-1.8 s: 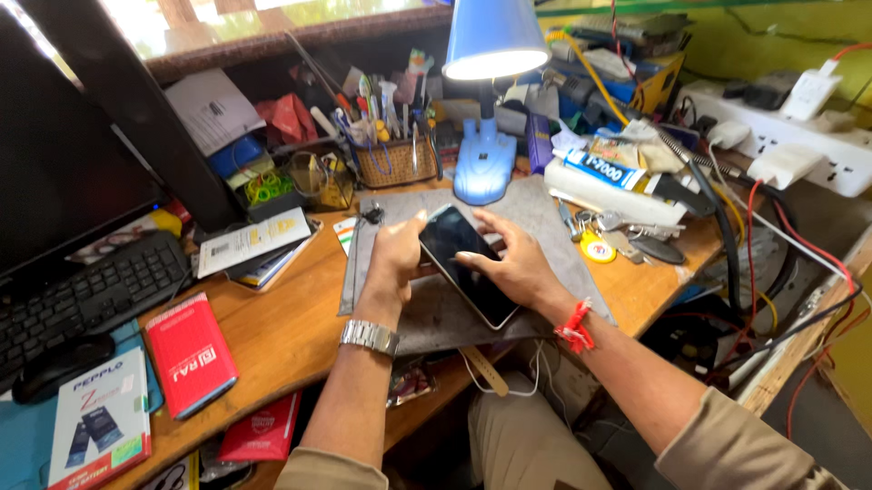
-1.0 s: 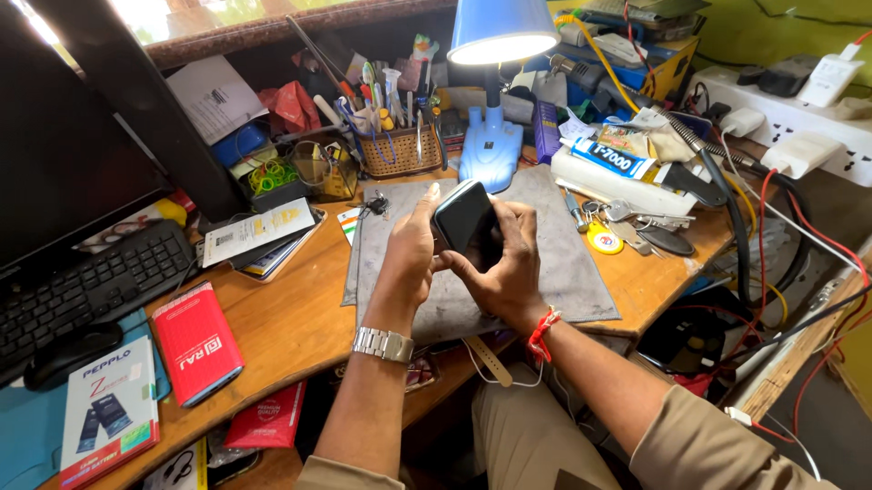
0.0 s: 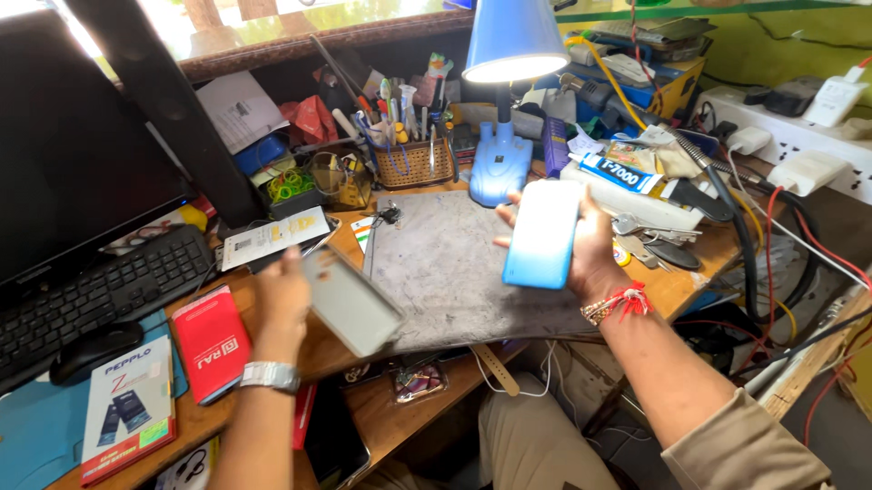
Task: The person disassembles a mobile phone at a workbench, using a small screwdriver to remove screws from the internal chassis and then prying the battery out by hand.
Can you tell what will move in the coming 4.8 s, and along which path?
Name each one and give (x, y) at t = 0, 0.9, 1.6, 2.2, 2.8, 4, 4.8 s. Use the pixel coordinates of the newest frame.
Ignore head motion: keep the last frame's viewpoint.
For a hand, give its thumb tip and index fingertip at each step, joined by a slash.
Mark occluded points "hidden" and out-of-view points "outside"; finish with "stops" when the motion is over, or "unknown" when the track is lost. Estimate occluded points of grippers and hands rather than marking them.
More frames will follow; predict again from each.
blue smartphone: (541, 234) (495, 236) (487, 232) (497, 232) (503, 205) (446, 252) (440, 250)
grey phone case: (347, 299) (294, 313) stops
blue phone back cover: (541, 234) (495, 236) (487, 232) (497, 232) hidden hidden hidden
left hand: (293, 247)/(305, 261) (471, 255)/(487, 261) (501, 279)/(491, 250) (518, 287)/(499, 252) (464, 252)/(440, 212) (463, 242)/(445, 238) (452, 242)/(445, 242)
right hand: (587, 184)/(531, 186) (526, 213)/(506, 200) (505, 250)/(497, 214) (511, 224)/(503, 209) (535, 214)/(541, 208) (596, 289)/(592, 285) (570, 278)/(564, 274)

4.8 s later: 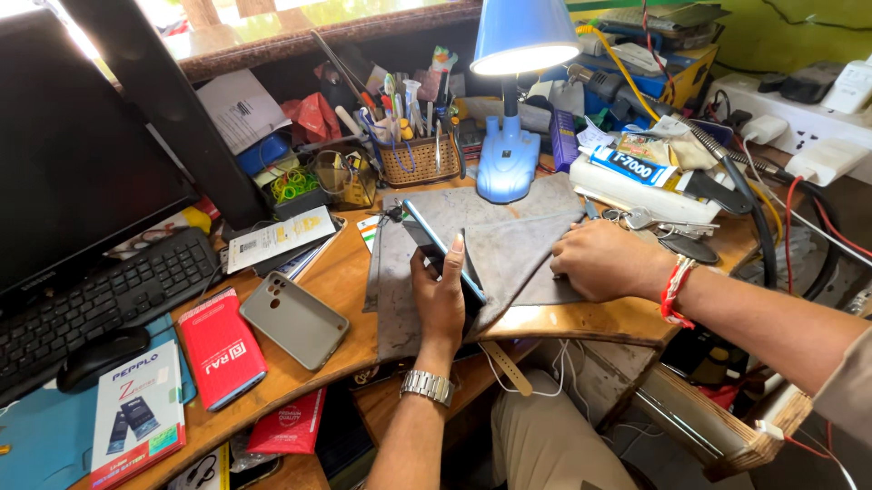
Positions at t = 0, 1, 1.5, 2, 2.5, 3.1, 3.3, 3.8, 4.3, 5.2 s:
blue smartphone: (444, 252) (446, 254) (446, 254) (444, 256) (445, 256) (443, 255) (443, 254) (443, 255) (453, 254) (464, 245)
grey work mat: (493, 259) (473, 264) (502, 262) stops
small SIM ejector tool: hidden hidden (609, 268) (491, 279) (492, 279) (492, 283) (490, 288) (490, 282) (556, 269) hidden
left hand: (457, 244)/(449, 244) (462, 247)/(448, 243) (464, 244)/(445, 238) (462, 245)/(439, 246) (463, 246)/(437, 247) (467, 248)/(435, 247) (470, 250)/(432, 245) (462, 253)/(433, 248) (481, 246)/(437, 244) (498, 245)/(444, 244)
right hand: (578, 278)/(572, 274) (461, 218)/(462, 219) (612, 274)/(619, 278) (500, 282)/(496, 272) (498, 285)/(494, 273) (496, 290)/(498, 282) (494, 291)/(498, 291) (497, 286)/(492, 282) (558, 269)/(562, 261) (500, 261)/(500, 264)

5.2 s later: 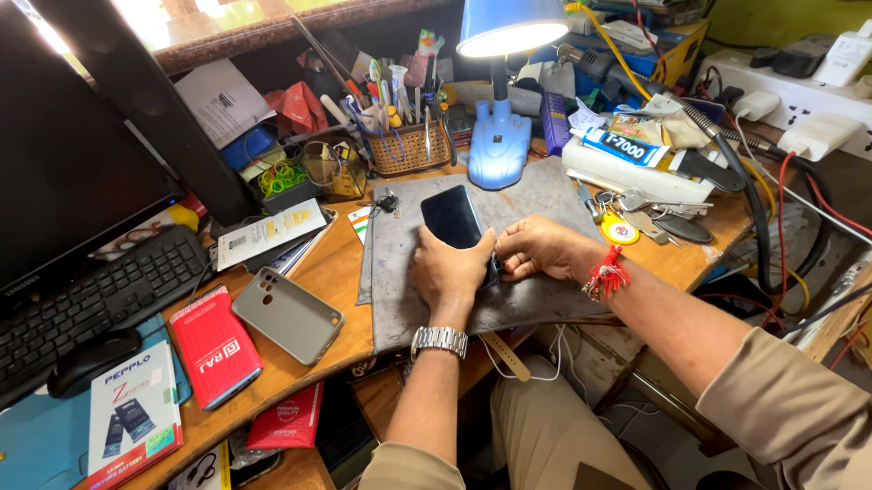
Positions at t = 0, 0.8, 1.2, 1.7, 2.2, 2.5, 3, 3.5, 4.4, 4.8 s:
blue smartphone: (458, 231) (457, 231) (455, 229) (437, 231) (444, 217) (447, 219) stops
small black SIM tray: hidden (495, 268) (530, 217) (553, 195) stops
left hand: (493, 231)/(437, 231) (490, 235)/(426, 229) (492, 231)/(436, 227) (449, 224)/(428, 213) (471, 250)/(412, 199) (472, 253)/(421, 201) (475, 251)/(420, 200) (485, 247)/(427, 194) (486, 241)/(436, 200) (455, 226)/(419, 192)
right hand: (495, 247)/(495, 250) (496, 263)/(499, 268) (528, 214)/(529, 213) (499, 263)/(475, 221) (464, 255)/(456, 235) (468, 257)/(456, 233) (469, 258)/(455, 233) (463, 256)/(457, 233) (467, 250)/(460, 227) (463, 257)/(453, 233)

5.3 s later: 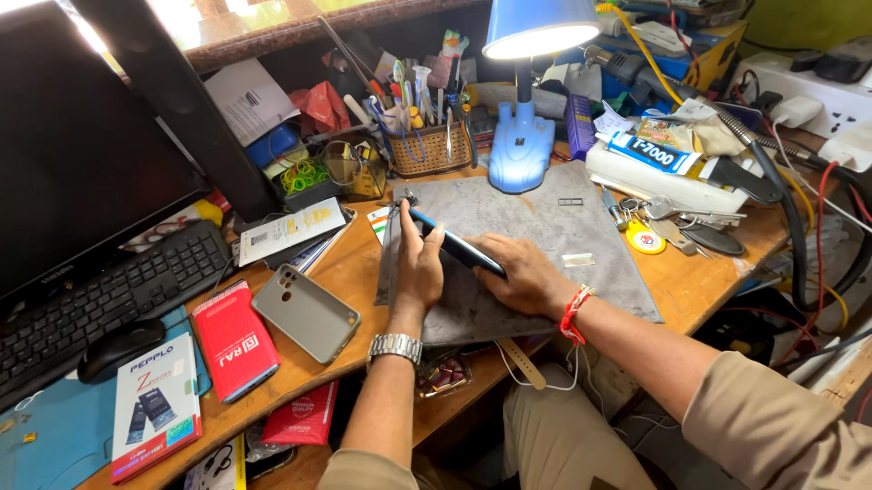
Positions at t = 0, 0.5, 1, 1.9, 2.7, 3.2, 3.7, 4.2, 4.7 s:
blue smartphone: (458, 245) (458, 238) (463, 237) (464, 240) (466, 230) (487, 234) (475, 218) (475, 218) (482, 232)
left hand: (435, 232)/(402, 203) (472, 250)/(408, 199) (471, 251)/(407, 194) (436, 214)/(420, 192) (434, 199)/(430, 190) (484, 215)/(479, 199) (478, 215)/(448, 174) (454, 202)/(462, 184) (451, 198)/(475, 205)
right hand: (478, 274)/(460, 240) (478, 268)/(465, 239) (478, 270)/(467, 241) (477, 271)/(468, 241) (475, 262)/(485, 255) (480, 267)/(492, 261) (482, 268)/(490, 260) (480, 275)/(491, 263) (475, 263)/(491, 253)

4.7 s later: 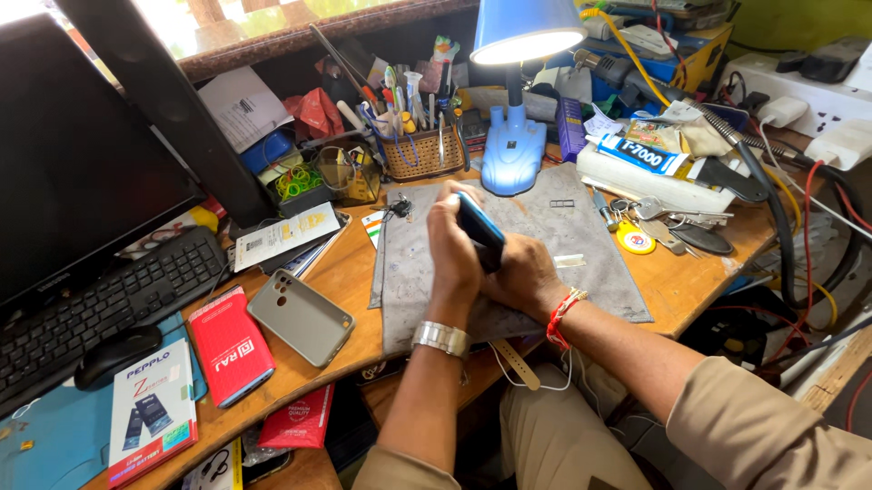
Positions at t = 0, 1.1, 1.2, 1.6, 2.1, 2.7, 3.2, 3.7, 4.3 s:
blue smartphone: (480, 231) (495, 262) (496, 259) (487, 255) (489, 260) (487, 260) (488, 246) (443, 237) (464, 236)
left hand: (448, 198)/(472, 205) (473, 233)/(489, 234) (469, 229)/(487, 229) (450, 217)/(462, 199) (438, 211)/(465, 217) (431, 211)/(453, 216) (461, 224)/(473, 209) (431, 217)/(400, 207) (490, 237)/(406, 214)
right hand: (473, 262)/(489, 252) (480, 264)/(481, 236) (482, 263)/(481, 236) (477, 258)/(475, 215) (474, 263)/(470, 220) (475, 265)/(469, 225) (475, 256)/(471, 210) (501, 260)/(481, 226) (511, 258)/(487, 235)

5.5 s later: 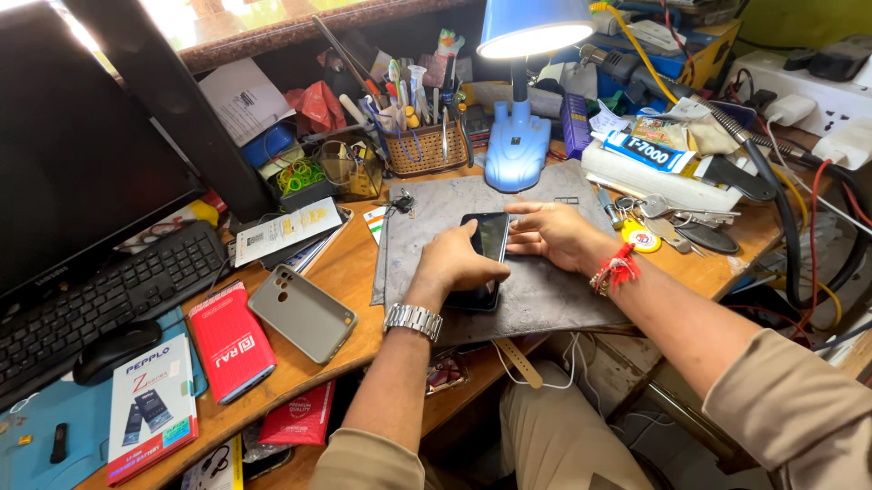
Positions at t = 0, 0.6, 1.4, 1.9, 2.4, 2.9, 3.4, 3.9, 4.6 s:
blue smartphone: (481, 259) (485, 261) (483, 263) (507, 250) (482, 246) (484, 246) (474, 241) (447, 239) (435, 252)
left hand: (499, 275)/(472, 234) (495, 285)/(470, 224) (484, 296)/(476, 224) (508, 292)/(507, 212) (481, 287)/(467, 205) (484, 289)/(475, 212) (471, 261)/(462, 208) (433, 230)/(458, 212) (427, 240)/(439, 230)
right hand: (514, 225)/(505, 211) (524, 216)/(507, 215) (531, 218)/(509, 214) (537, 208)/(517, 212) (535, 208)/(509, 206) (535, 210)/(511, 208) (530, 207)/(514, 204) (526, 210)/(511, 211) (535, 212)/(521, 198)

